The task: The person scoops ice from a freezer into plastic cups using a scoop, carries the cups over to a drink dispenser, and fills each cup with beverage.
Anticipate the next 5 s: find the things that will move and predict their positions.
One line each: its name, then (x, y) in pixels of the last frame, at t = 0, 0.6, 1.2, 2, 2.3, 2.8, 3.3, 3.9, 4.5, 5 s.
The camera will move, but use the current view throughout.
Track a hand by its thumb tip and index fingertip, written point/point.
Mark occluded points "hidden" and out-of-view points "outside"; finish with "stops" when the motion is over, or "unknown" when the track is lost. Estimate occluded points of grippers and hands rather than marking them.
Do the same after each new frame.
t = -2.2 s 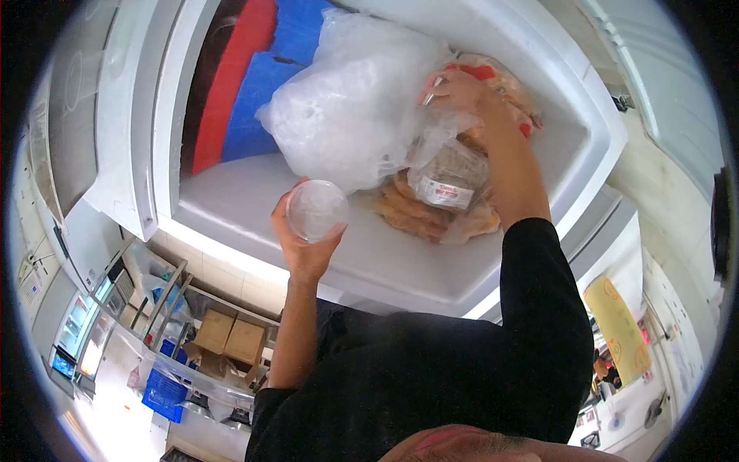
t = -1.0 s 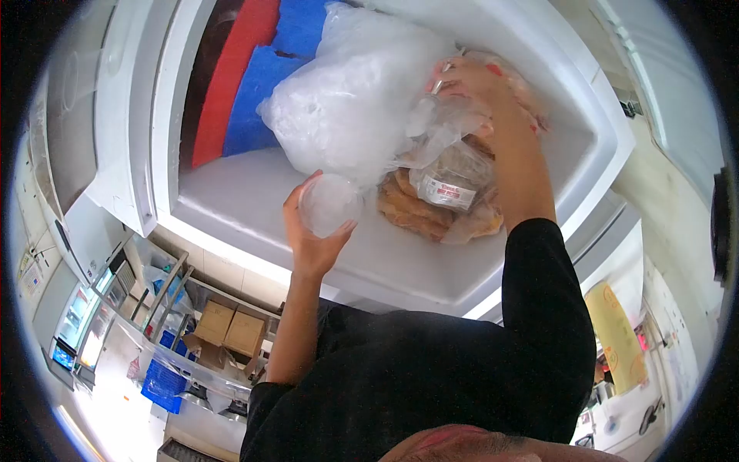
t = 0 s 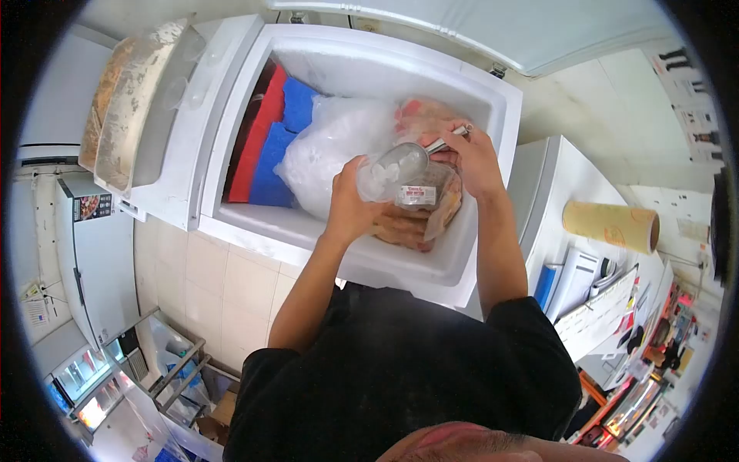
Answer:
clear plastic cup: (376, 181) (370, 302) (511, 375) (636, 250) (644, 269) hidden hidden hidden hidden hidden
clear plastic cup: (177, 92) (177, 92) hidden hidden hidden hidden hidden (177, 96) (286, 138) (297, 170)
metal ice scoop: (408, 159) (457, 368) (499, 430) (454, 432) (447, 427) (450, 407) (454, 372) (399, 152) (391, 137) (358, 113)
left hand: (387, 199)/(362, 156) (387, 325)/(363, 278) (503, 387)/(520, 363) (629, 258)/(642, 237) (635, 276)/(654, 254) (455, 361)/(460, 346) (215, 235)/(198, 227) (198, 103)/(167, 115) (289, 163)/(285, 132) (307, 199)/(299, 173)
right hand: (445, 129)/(442, 131) (501, 392)/(506, 384) (496, 450)/(496, 448) (451, 446)/(449, 446) (443, 440)/(443, 440) (457, 388)/(456, 388) (455, 349)/(457, 348) (415, 149)/(414, 147) (404, 128)/(403, 123) (327, 100)/(330, 95)

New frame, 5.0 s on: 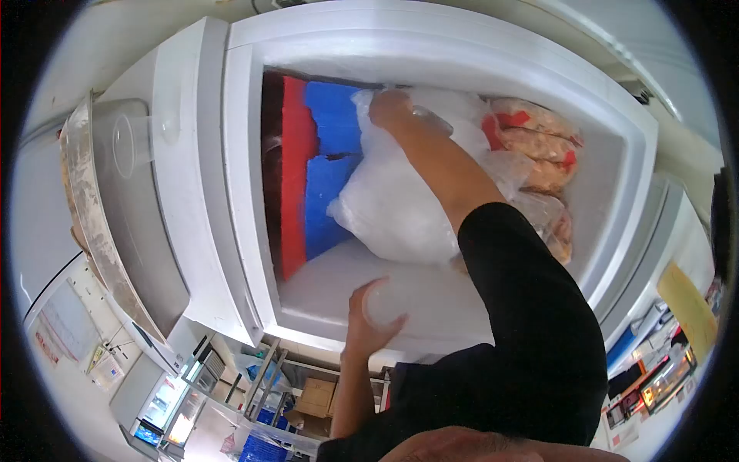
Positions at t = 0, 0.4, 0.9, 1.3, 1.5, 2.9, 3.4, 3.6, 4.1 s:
clear plastic cup: (387, 303) (363, 308) (358, 299) (348, 266) (370, 242) (359, 267) (368, 262) (372, 266) (383, 297)
metal ice scoop: (428, 120) (425, 104) (435, 104) hidden hidden (469, 153) (453, 127) (464, 142) (470, 152)
clear plastic bag of ice: (401, 191) (400, 191) (406, 190) (400, 189) (410, 205) (427, 195) (432, 199) stops
left hand: (402, 314)/(383, 281) (387, 315)/(360, 281) (380, 308)/(354, 275) (374, 277)/(339, 250) (396, 257)/(356, 224) (409, 277)/(345, 226) (422, 269)/(354, 216) (421, 276)/(357, 223) (427, 304)/(364, 243)
right hand: (378, 107)/(378, 94) (375, 104)/(380, 94) (384, 98)/(385, 93) (375, 120)/(381, 112) (362, 224)/(370, 193) (483, 163)/(478, 159) (470, 134)/(463, 132) (476, 145)/(472, 140) (476, 155)/(473, 151)

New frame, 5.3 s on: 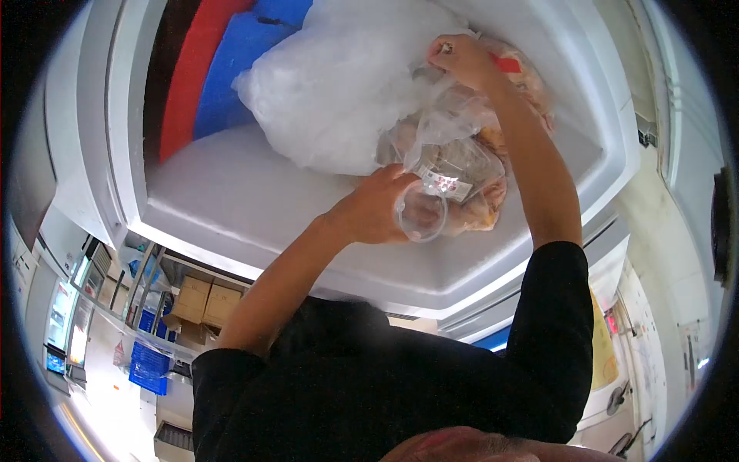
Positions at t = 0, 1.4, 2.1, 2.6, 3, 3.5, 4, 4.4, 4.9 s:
clear plastic cup: (419, 211) (363, 204) (388, 192) (411, 225) (404, 210) (401, 194) (409, 239) (375, 295) outside
metal ice scoop: (428, 73) (405, 118) (456, 208) (488, 250) (474, 215) (476, 225) (500, 268) (528, 253) (496, 322)
clear plastic bag of ice: (338, 95) (342, 77) stops
left hand: (413, 236)/(420, 184) (371, 220)/(358, 169) (404, 213)/(375, 157) (415, 242)/(409, 191) (402, 220)/(403, 185) (408, 216)/(395, 151) (411, 243)/(425, 220) (393, 294)/(350, 285) (314, 460)/outside
right hand: (430, 59)/(432, 57) (428, 66)/(424, 67) (521, 190)/(512, 181) (552, 261)/(551, 253) (539, 229)/(534, 223) (538, 241)/(538, 236) (558, 294)/(560, 282) (562, 291)/(562, 282) (513, 342)/(514, 333)

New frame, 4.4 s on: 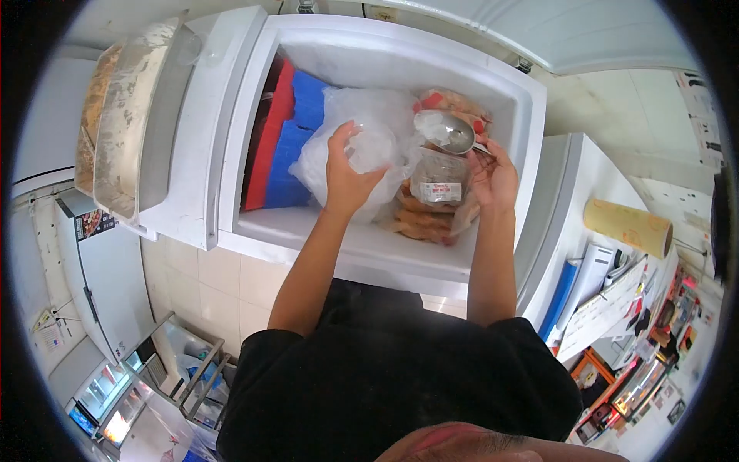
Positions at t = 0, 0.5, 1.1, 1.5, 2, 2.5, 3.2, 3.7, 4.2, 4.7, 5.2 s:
clear plastic cup: (369, 150) (311, 227) (524, 362) (609, 298) (615, 287) hidden hidden hidden hidden hidden hidden
clear plastic cup: (192, 49) (192, 49) hidden hidden hidden hidden (202, 55) (309, 122) (351, 176) (371, 176) (346, 153)
metal ice scoop: (448, 133) (464, 178) (511, 363) (534, 387) (558, 380) (580, 322) (460, 227) (368, 127) (386, 110) (387, 125) (391, 144)
clear plastic bag of ice: (346, 148) (346, 148) (346, 148) (346, 148) (346, 148) (346, 148) (346, 148) (346, 148) (346, 148) (360, 142) (356, 132)
left hand: (385, 166)/(351, 123) (344, 247)/(272, 195) (513, 367)/(542, 351) (599, 309)/(617, 286) (605, 296)/(624, 274) (512, 310)/(519, 302) (223, 58)/(184, 69) (318, 141)/(303, 103) (349, 193)/(356, 158) (366, 193)/(369, 168) (355, 174)/(344, 144)
right hand: (493, 144)/(487, 139) (505, 206)/(499, 197) (513, 386)/(512, 377) (526, 407)/(527, 402) (551, 399)/(551, 396) (587, 340)/(584, 335) (488, 253)/(483, 246) (430, 129)/(425, 123) (418, 105)/(416, 103) (392, 120)/(390, 121) (393, 143)/(392, 144)

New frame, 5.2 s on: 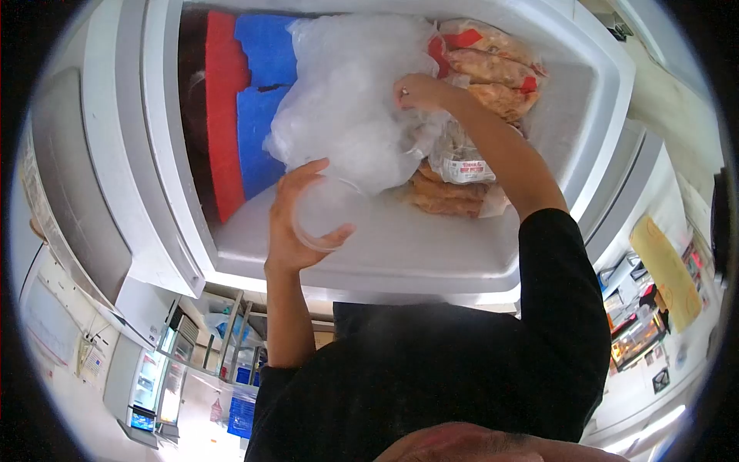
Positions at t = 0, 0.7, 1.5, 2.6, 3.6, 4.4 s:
clear plastic cup: (329, 214) (368, 229) (386, 177) (296, 174) (418, 205) (420, 234)
metal ice scoop: (400, 104) (401, 103) (407, 183) (416, 102) (394, 94) (390, 111)
left hand: (350, 225)/(324, 178) (379, 244)/(363, 196) (407, 196)/(367, 150) (333, 178)/(295, 148) (413, 225)/(413, 187) (421, 250)/(421, 208)
right hand: (402, 103)/(401, 103) (398, 87)/(398, 94) (435, 193)/(425, 184) (450, 61)/(458, 86) (406, 76)/(411, 77) (397, 103)/(396, 104)

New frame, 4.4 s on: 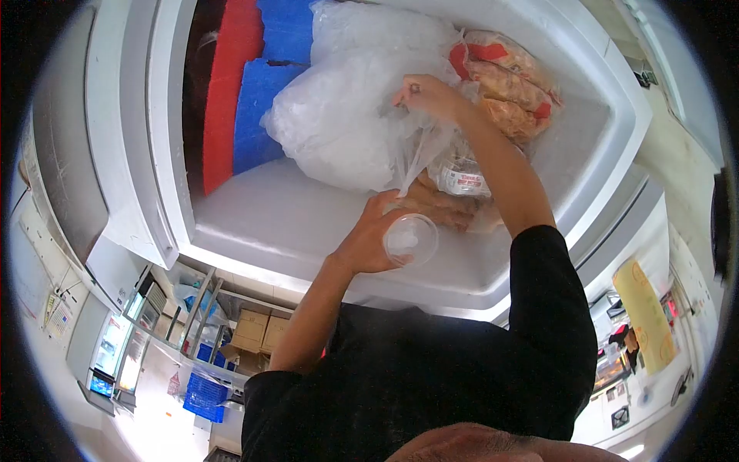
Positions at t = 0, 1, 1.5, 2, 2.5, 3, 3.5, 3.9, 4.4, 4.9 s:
clear plastic cup: (409, 240) (383, 233) (388, 174) (406, 177) (395, 178) (347, 239) (276, 305) (226, 374) (199, 373) (158, 356)
metal ice scoop: (398, 109) (406, 133) (424, 157) (448, 161) (456, 158) (443, 114) (397, 132) (397, 132) (397, 132) hidden
white chest freezer lid: (681, 81) (681, 81) (681, 81) (681, 81) (681, 81) (681, 81) (681, 81) hidden hidden (399, 167)
left hand: (406, 256)/(414, 214) (388, 243)/(378, 200) (407, 193)/(371, 149) (427, 193)/(390, 151) (414, 197)/(378, 150) (376, 247)/(328, 208) (309, 311)/(252, 290) (246, 377)/(208, 365) (208, 375)/(187, 367) (172, 359)/(147, 350)
right hand: (408, 102)/(407, 103) (424, 90)/(425, 88) (481, 135)/(490, 131) (512, 153)/(523, 150) (534, 159)/(547, 160) (476, 114)/(473, 108) (413, 181)/(397, 162) unknown

